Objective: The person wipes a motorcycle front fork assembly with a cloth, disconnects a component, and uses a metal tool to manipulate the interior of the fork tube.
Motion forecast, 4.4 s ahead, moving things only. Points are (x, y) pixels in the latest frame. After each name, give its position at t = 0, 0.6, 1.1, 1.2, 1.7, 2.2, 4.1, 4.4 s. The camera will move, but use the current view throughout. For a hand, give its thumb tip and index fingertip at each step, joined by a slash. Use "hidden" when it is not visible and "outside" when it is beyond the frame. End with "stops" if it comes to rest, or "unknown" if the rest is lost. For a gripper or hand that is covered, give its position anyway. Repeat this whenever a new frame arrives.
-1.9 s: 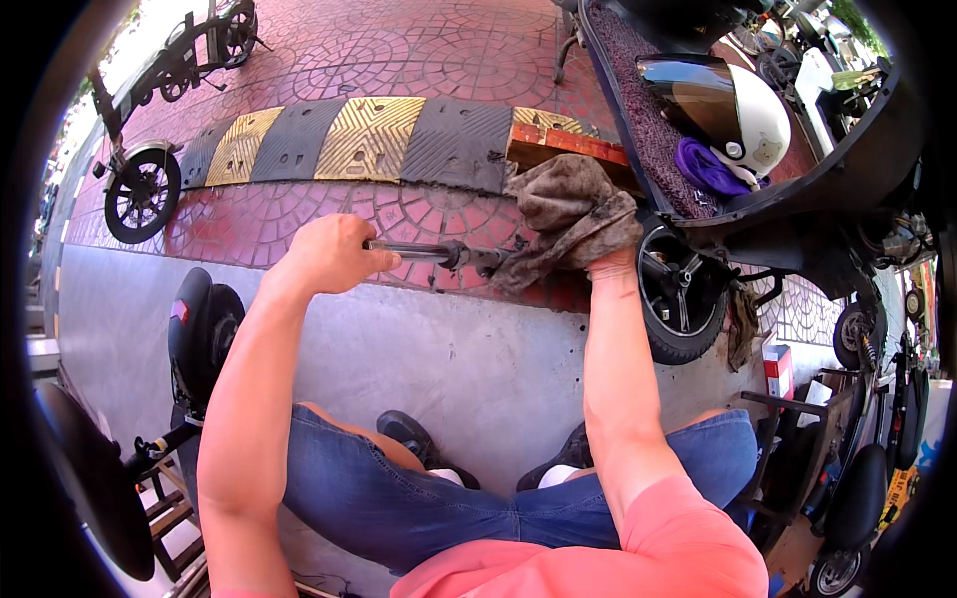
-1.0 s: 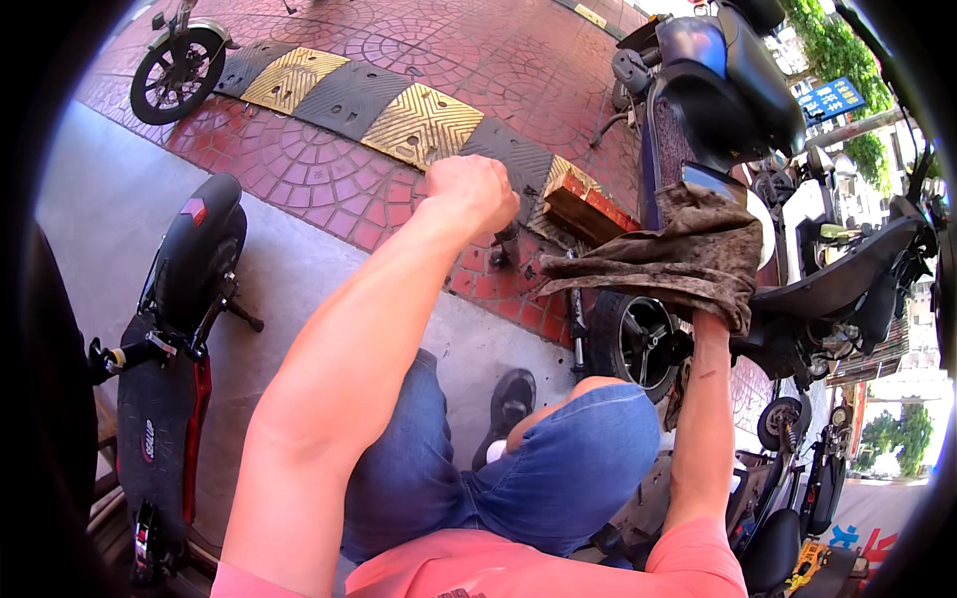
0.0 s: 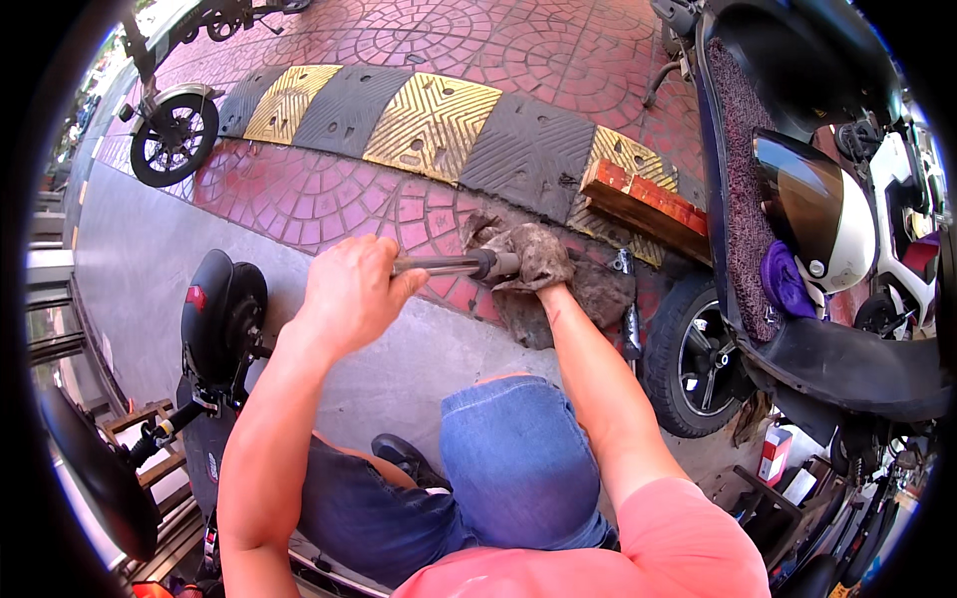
silver motorcycle fork leg: (478, 263) (439, 257) (460, 283) (473, 284) (470, 269) (454, 267) (462, 286) (446, 271)
dirty brown cloth: (546, 275) (516, 272) (525, 267) (529, 264) (604, 254) (521, 274) (547, 264) (606, 253)
left hand: (418, 273)/(379, 273) (420, 267)/(388, 260) (437, 294)/(415, 275) (444, 297)/(424, 274) (416, 270)/(394, 253) (389, 276)/(371, 262) (392, 311)/(373, 293) (374, 305)/(357, 307)
right hand: (500, 283)/(503, 241) (474, 251)/(471, 234) (489, 215)/(488, 192) (494, 202)/(494, 180) (633, 224)/(618, 195) (478, 267)/(469, 239) (556, 224)/(566, 233) (613, 224)/(614, 211)

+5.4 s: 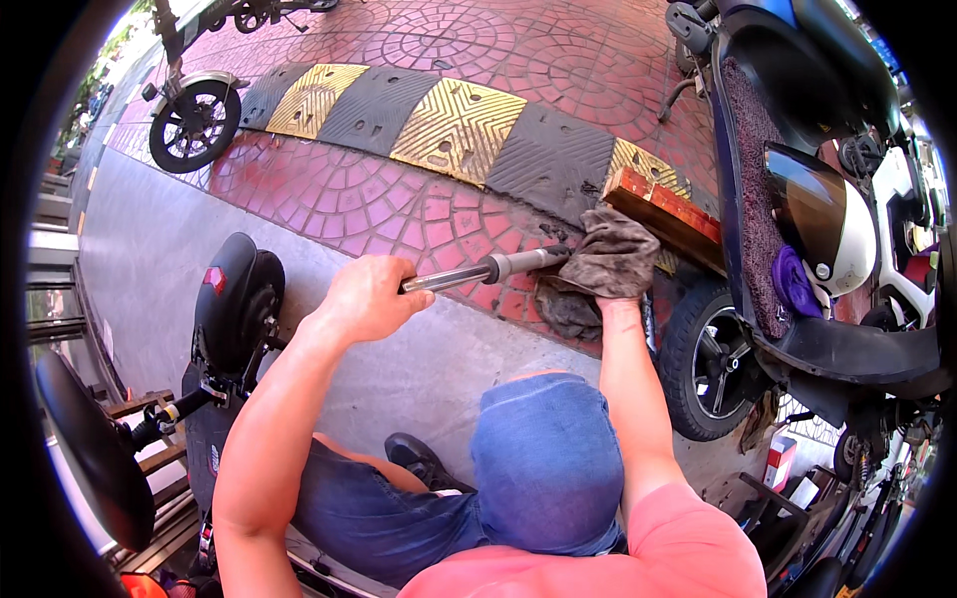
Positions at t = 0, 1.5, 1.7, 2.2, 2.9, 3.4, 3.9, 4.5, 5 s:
silver motorcycle fork leg: (487, 269) (481, 309) (481, 305) (467, 298) (460, 302) (465, 303) (460, 298) (462, 309) (464, 313)
dirty brown cloth: (604, 263) (571, 245) (574, 240) (595, 278) (570, 253) (564, 247) (565, 235) (565, 243) (563, 243)
left hand: (423, 300)/(399, 299) (418, 369)/(399, 361) (419, 363)/(400, 352) (406, 353)/(391, 356) (410, 361)/(392, 367) (412, 367)/(394, 373) (407, 359)/(390, 365) (411, 370)/(391, 370) (414, 381)/(394, 381)
right hand: (618, 238)/(600, 216) (561, 260)/(558, 248) (569, 246)/(570, 240) (616, 253)/(595, 239) (555, 252)/(558, 242) (531, 248)/(535, 235) (560, 232)/(563, 238) (545, 249)/(541, 245) (549, 242)/(550, 238)

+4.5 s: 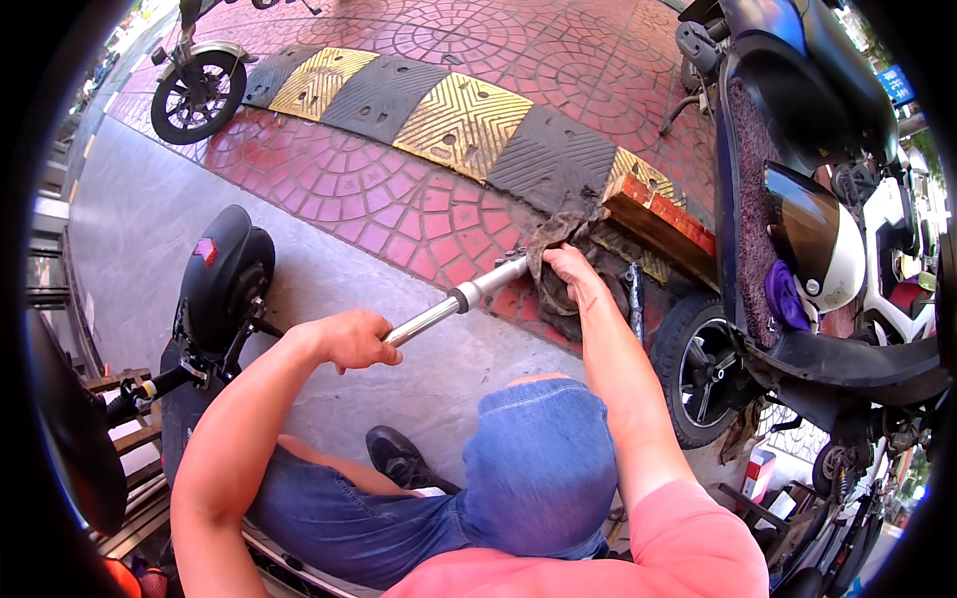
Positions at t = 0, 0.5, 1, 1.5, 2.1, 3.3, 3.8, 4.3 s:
silver motorcycle fork leg: (459, 300) (460, 305) (463, 303) (469, 305) (482, 321) (469, 302) (473, 297) (488, 292)
dirty brown cloth: (562, 245) (560, 245) (569, 255) (564, 251) (587, 282) (531, 268) (553, 269) (561, 269)
left hand: (403, 359)/(381, 358) (405, 371)/(383, 370) (408, 370)/(388, 369) (409, 371)/(389, 369) (429, 395)/(411, 386) (398, 359)/(385, 351) (392, 343)/(383, 333) (399, 329)/(395, 318)
right hand: (542, 250)/(538, 246) (547, 243)/(547, 239) (566, 242)/(554, 243) (558, 245)/(556, 244) (549, 262)/(556, 256) (539, 270)/(533, 260) (563, 226)/(557, 227) (547, 261)/(551, 255)

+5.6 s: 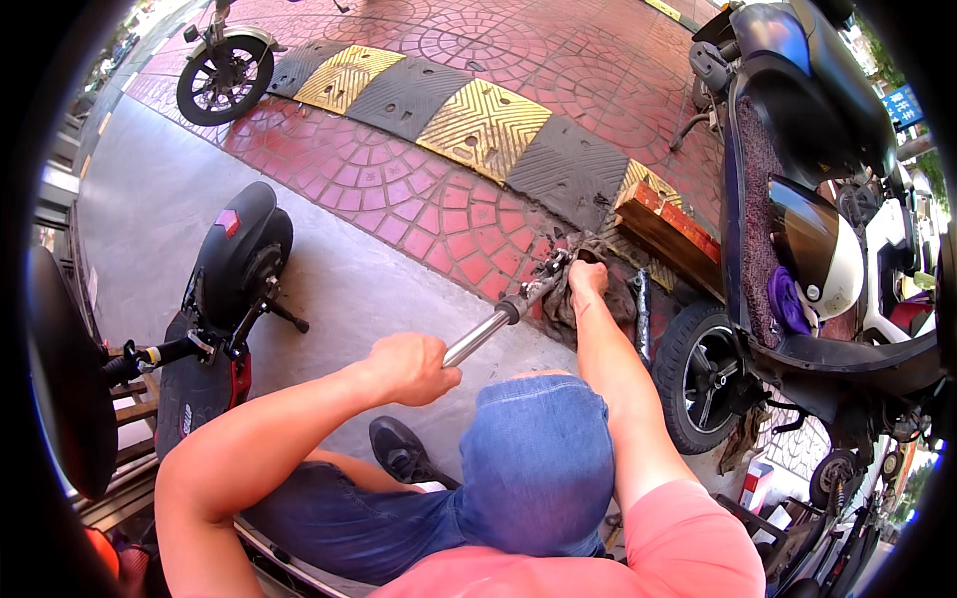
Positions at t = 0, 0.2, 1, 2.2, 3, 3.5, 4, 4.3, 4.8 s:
silver motorcycle fork leg: (505, 312) (512, 299) (504, 290) (520, 262) (515, 262) (511, 260) (516, 256) (528, 266) (540, 278)
dirty brown cloth: (577, 269) (568, 296) (556, 283) (609, 278) (637, 261) (612, 279) (601, 253) (581, 272) (581, 276)
left hand: (459, 374)/(431, 376) (457, 350)/(431, 353) (436, 329)/(417, 321) (459, 305)/(432, 302) (456, 302)/(427, 298) (452, 299)/(425, 295) (445, 285)/(431, 274) (463, 300)/(456, 293) (474, 324)/(473, 320)
right hand: (588, 264)/(593, 270) (585, 259)/(572, 258) (523, 276)/(523, 262) (652, 251)/(647, 223) (700, 233)/(678, 206) (644, 265)/(623, 244) (583, 243)/(574, 221) (544, 254)/(537, 245) (548, 257)/(539, 251)

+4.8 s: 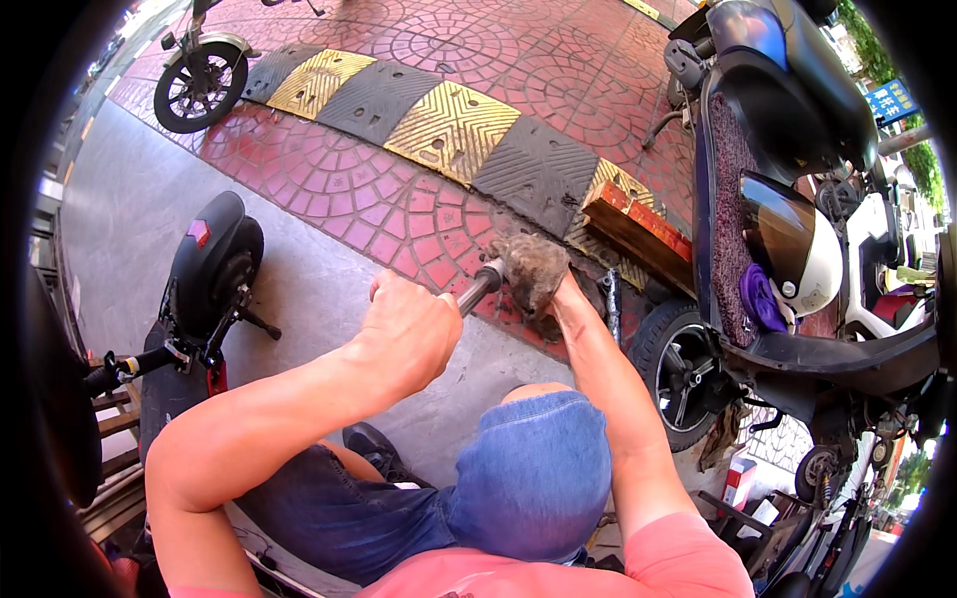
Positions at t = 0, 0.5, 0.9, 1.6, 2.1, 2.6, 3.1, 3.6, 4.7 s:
silver motorcycle fork leg: (486, 281) (473, 277) (481, 278) (491, 279) (459, 269) (460, 270) (456, 272) (451, 269) (462, 269)
left hand: (423, 331)/(421, 326) (411, 322)/(402, 320) (418, 325)/(408, 320) (434, 325)/(417, 326) (408, 318)/(375, 321) (418, 315)/(385, 323) (411, 321)/(377, 325) (401, 313)/(371, 317) (411, 320)/(379, 316)
right hand: (500, 258)/(491, 253) (515, 257)/(509, 237) (507, 272)/(503, 264) (522, 284)/(512, 273) (485, 277)/(483, 262) (483, 269)/(488, 263) (506, 253)/(500, 239) (484, 267)/(486, 251) (482, 268)/(479, 229)

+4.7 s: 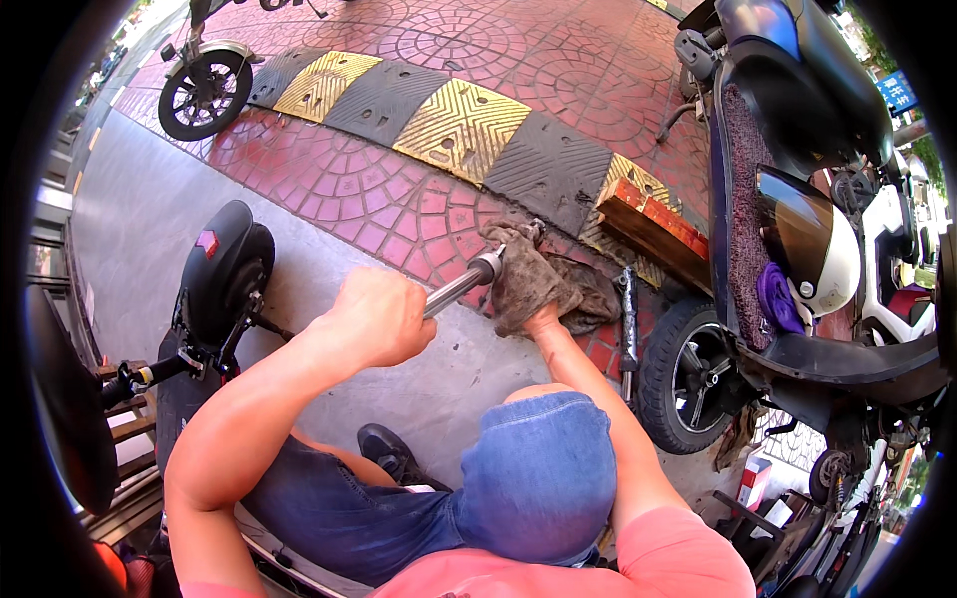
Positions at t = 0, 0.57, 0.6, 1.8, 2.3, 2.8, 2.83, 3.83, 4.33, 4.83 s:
silver motorcycle fork leg: (477, 274) (509, 269) (485, 268) (485, 234) (497, 219) (497, 233) (495, 232) (489, 232) (491, 235) (479, 238)
dirty brown cloth: (538, 284) (571, 290) (550, 291) (541, 270) (548, 276) (567, 273) (570, 275) (617, 267) (619, 303) (628, 311)
left hand: (426, 326)/(394, 323) (443, 315)/(409, 315) (445, 312)/(411, 313) (428, 261)/(409, 251) (488, 218)/(445, 224) (486, 238)/(445, 245) (479, 235)/(439, 243) (448, 231)/(413, 258) (445, 234)/(414, 261) (436, 245)/(405, 267)
right hand: (499, 270)/(495, 230) (535, 270)/(525, 255) (548, 271)/(532, 266) (539, 245)/(551, 238) (546, 222)/(558, 218) (601, 235)/(589, 230) (609, 241)/(595, 234) (664, 224)/(637, 198) (614, 269)/(631, 247) (665, 284)/(652, 274)

